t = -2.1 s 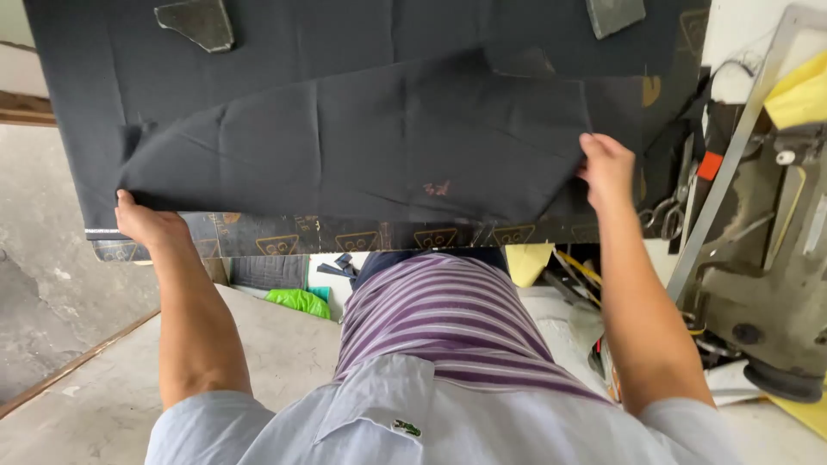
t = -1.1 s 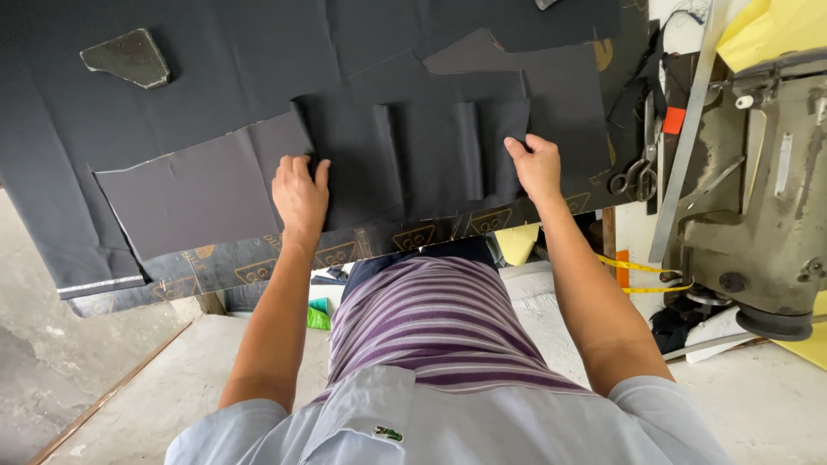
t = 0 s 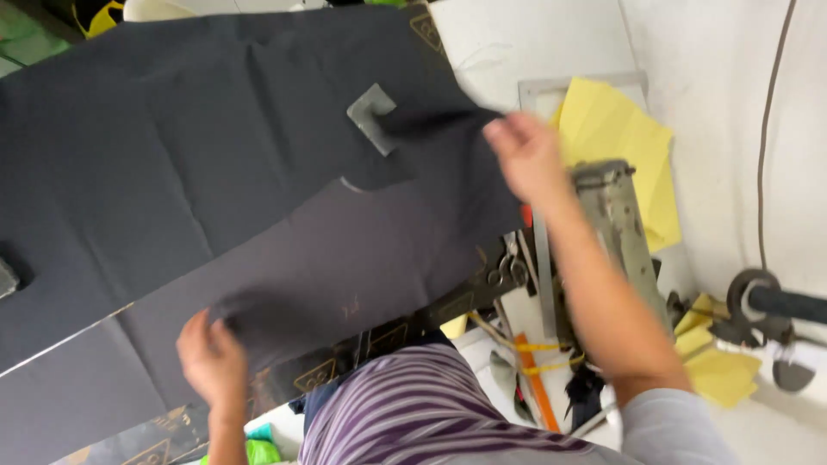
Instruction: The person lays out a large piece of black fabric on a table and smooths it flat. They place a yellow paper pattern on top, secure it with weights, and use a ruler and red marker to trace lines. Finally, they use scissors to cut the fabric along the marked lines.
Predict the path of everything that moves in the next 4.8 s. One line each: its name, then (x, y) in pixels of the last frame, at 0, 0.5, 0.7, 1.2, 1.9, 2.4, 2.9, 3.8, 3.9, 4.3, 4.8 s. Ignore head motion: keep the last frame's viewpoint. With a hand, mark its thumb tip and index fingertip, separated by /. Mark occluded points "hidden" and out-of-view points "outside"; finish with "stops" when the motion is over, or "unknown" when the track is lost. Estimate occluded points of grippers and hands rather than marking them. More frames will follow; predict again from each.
dark cut fabric panel: (446, 161) (595, 7) (477, 30) stops
dark cut fabric panel: (284, 284) (284, 284) (284, 284) (225, 330) (294, 309) (281, 318) (319, 303) (492, 26) outside (531, 15) (546, 46)
irregular gray stone weight: (6, 278) (6, 278) (6, 278) (6, 278) (6, 278) (6, 278) (6, 278) (6, 278) (6, 278) outside (44, 238)
rectangular gray stone weight: (373, 116) (373, 116) (373, 116) (373, 116) (373, 116) (373, 116) (373, 116) (373, 116) (373, 116) (373, 116) (393, 123)
left hand: (214, 325)/(204, 313) (128, 401)/(109, 432) (104, 409)/(100, 442) outside (202, 345)/(172, 348) (144, 359)/(147, 365) (326, 316)/(319, 312) (261, 293)/(258, 284) (266, 282)/(262, 271) (54, 250)/outside (95, 216)/(42, 223)
right hand: (491, 126)/(506, 116) (500, 18)/(503, 4) (406, 199)/(409, 169) (361, 304)/(369, 272) (379, 292)/(385, 279) (381, 280)/(383, 278) (375, 277)/(388, 285) unknown

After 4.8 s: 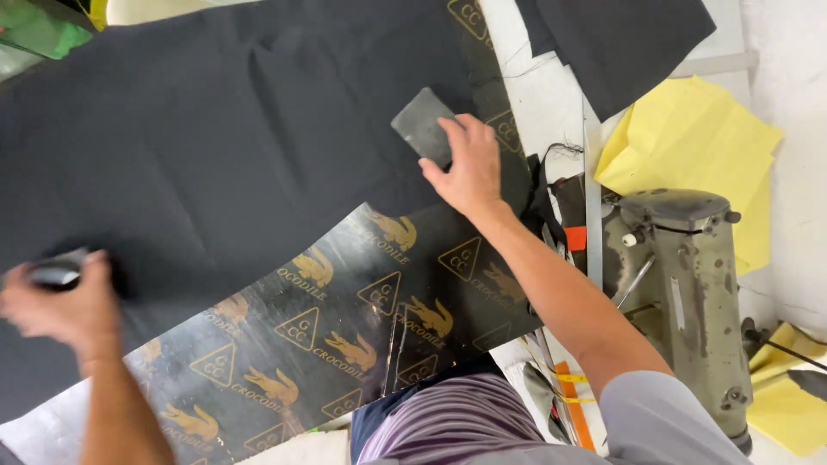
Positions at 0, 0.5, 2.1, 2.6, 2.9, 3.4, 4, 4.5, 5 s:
large black fabric sheet: (220, 142) (220, 142) outside (208, 196) (267, 92) (287, 227) (249, 235) (439, 304) (219, 293)
irregular gray stone weight: (58, 270) (543, 76) hidden hidden (533, 98) stops
rectangular gray stone weight: (425, 125) (589, 70) hidden hidden (585, 94) stops
left hand: (102, 252)/(47, 267) (554, 114)/(552, 57) outside outside outside outside/(45, 438) outside (158, 347)/(177, 340) unknown
right hand: (427, 159)/(446, 119) (610, 99)/(617, 80) (276, 336)/(258, 339) (462, 120)/(451, 79) (557, 196)/(532, 149) (452, 322)/(434, 294) (424, 342)/(418, 308) outside (428, 373)/(439, 341)

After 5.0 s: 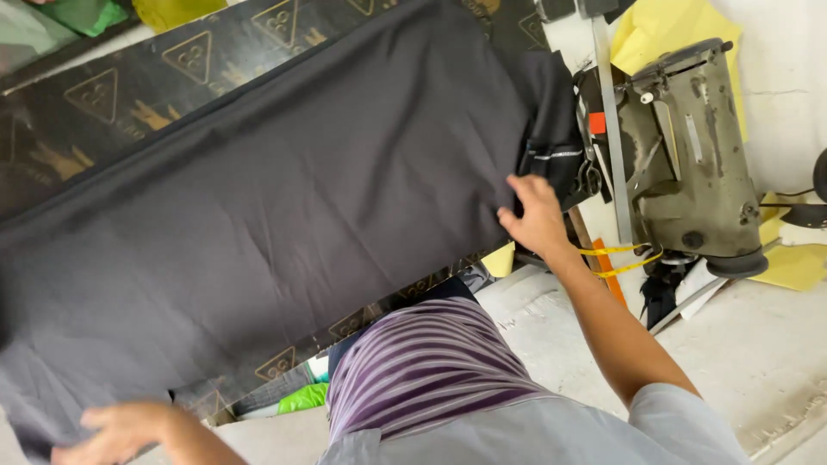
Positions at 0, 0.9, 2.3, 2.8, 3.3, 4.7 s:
large black fabric sheet: (284, 207) (307, 203) (366, 201) (368, 139) stops
metal L-square ruler: (612, 136) (612, 136) (612, 136) (612, 136) (590, 113) (585, 97)
right hand: (502, 213)/(510, 179) (520, 33)/(531, 42) (641, 202)/(646, 194) (576, 165)/(579, 157) (607, 119)/(613, 106) (586, 112)/(597, 96)

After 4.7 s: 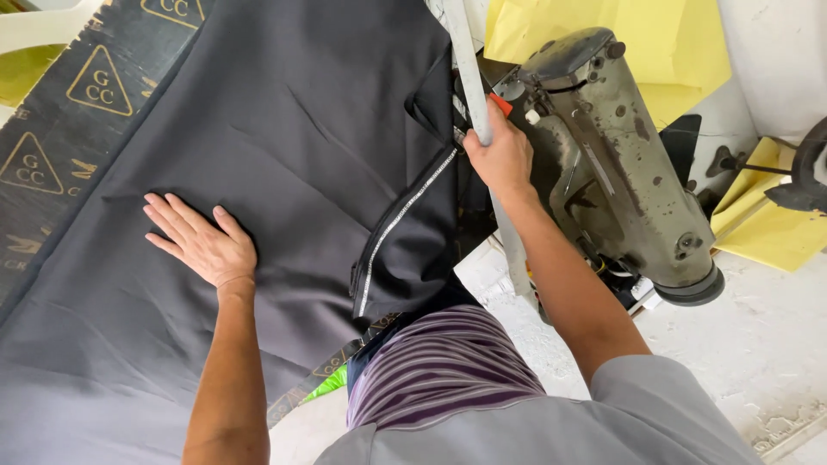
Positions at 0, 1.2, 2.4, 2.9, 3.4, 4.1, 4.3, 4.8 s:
large black fabric sheet: (246, 194) (246, 194) (183, 268) (133, 319) (176, 301) (193, 323) (196, 322) (219, 296)
metal L-square ruler: (476, 103) (522, 109) stops
left hand: (212, 210)/(166, 197) (218, 210)/(165, 198) outside outside outside outside outside outside
right hand: (474, 135)/(489, 102) (370, 170)/(352, 139) unknown

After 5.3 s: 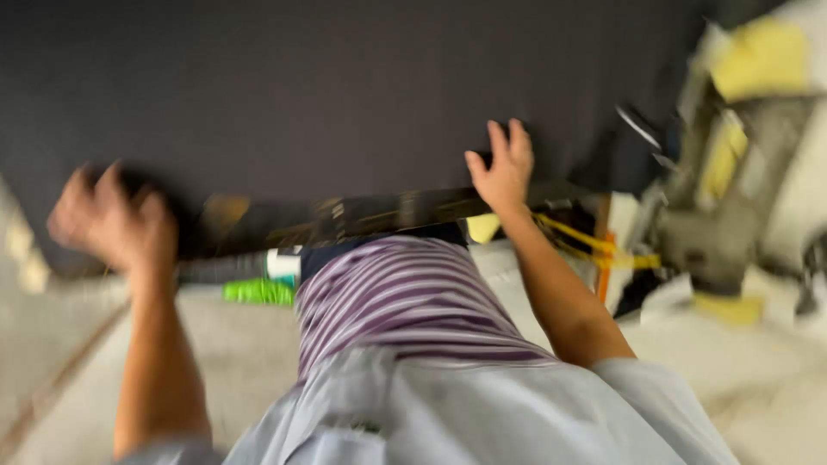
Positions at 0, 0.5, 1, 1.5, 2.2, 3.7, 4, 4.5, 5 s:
large black fabric sheet: (349, 97) (349, 97) (602, 77) (579, 93) (603, 69) (538, 87) stops
yellow paper trouser pattern: hidden hidden hidden hidden (824, 159) outside outside (422, 122) (420, 115)
left hand: (150, 197)/(125, 165) (481, 126)/(496, 101) (632, 120)/(641, 85) (635, 130)/(643, 91) (638, 136)/(645, 90) (661, 139)/(650, 119) (566, 89)/(548, 45) (407, 162)/(392, 123) (406, 176)/(406, 172)
right hand: (474, 156)/(495, 128) (640, 186)/(679, 176) (707, 189)/(718, 178) (683, 258)/(677, 237) (693, 172)/(701, 173) outside (660, 110)/(648, 94) (482, 147)/(500, 116) (461, 188)/(448, 155)

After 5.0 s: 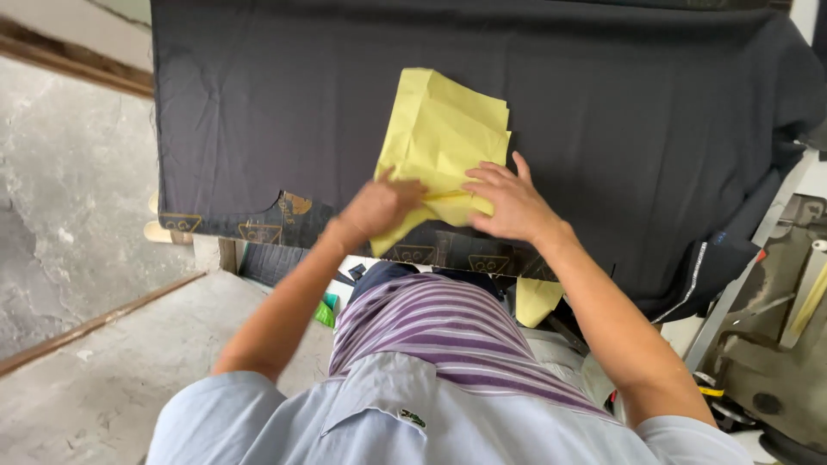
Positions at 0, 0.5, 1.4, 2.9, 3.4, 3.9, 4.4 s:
yellow paper trouser pattern: (442, 149) (435, 107) (435, 145) (489, 126) (479, 124) (432, 119) (416, 121)
left hand: (422, 204)/(423, 201) (411, 175)/(372, 129) (231, 113)/(235, 127) (474, 150)/(466, 117) (324, 105)/(290, 87) (241, 129)/(202, 116) (227, 143)/(192, 131)
right hand: (468, 223)/(463, 190) (449, 143)/(476, 171) (610, 150)/(620, 153) (503, 177)/(526, 146) (547, 179)/(576, 152) (538, 178)/(574, 146) (527, 185)/(559, 154)

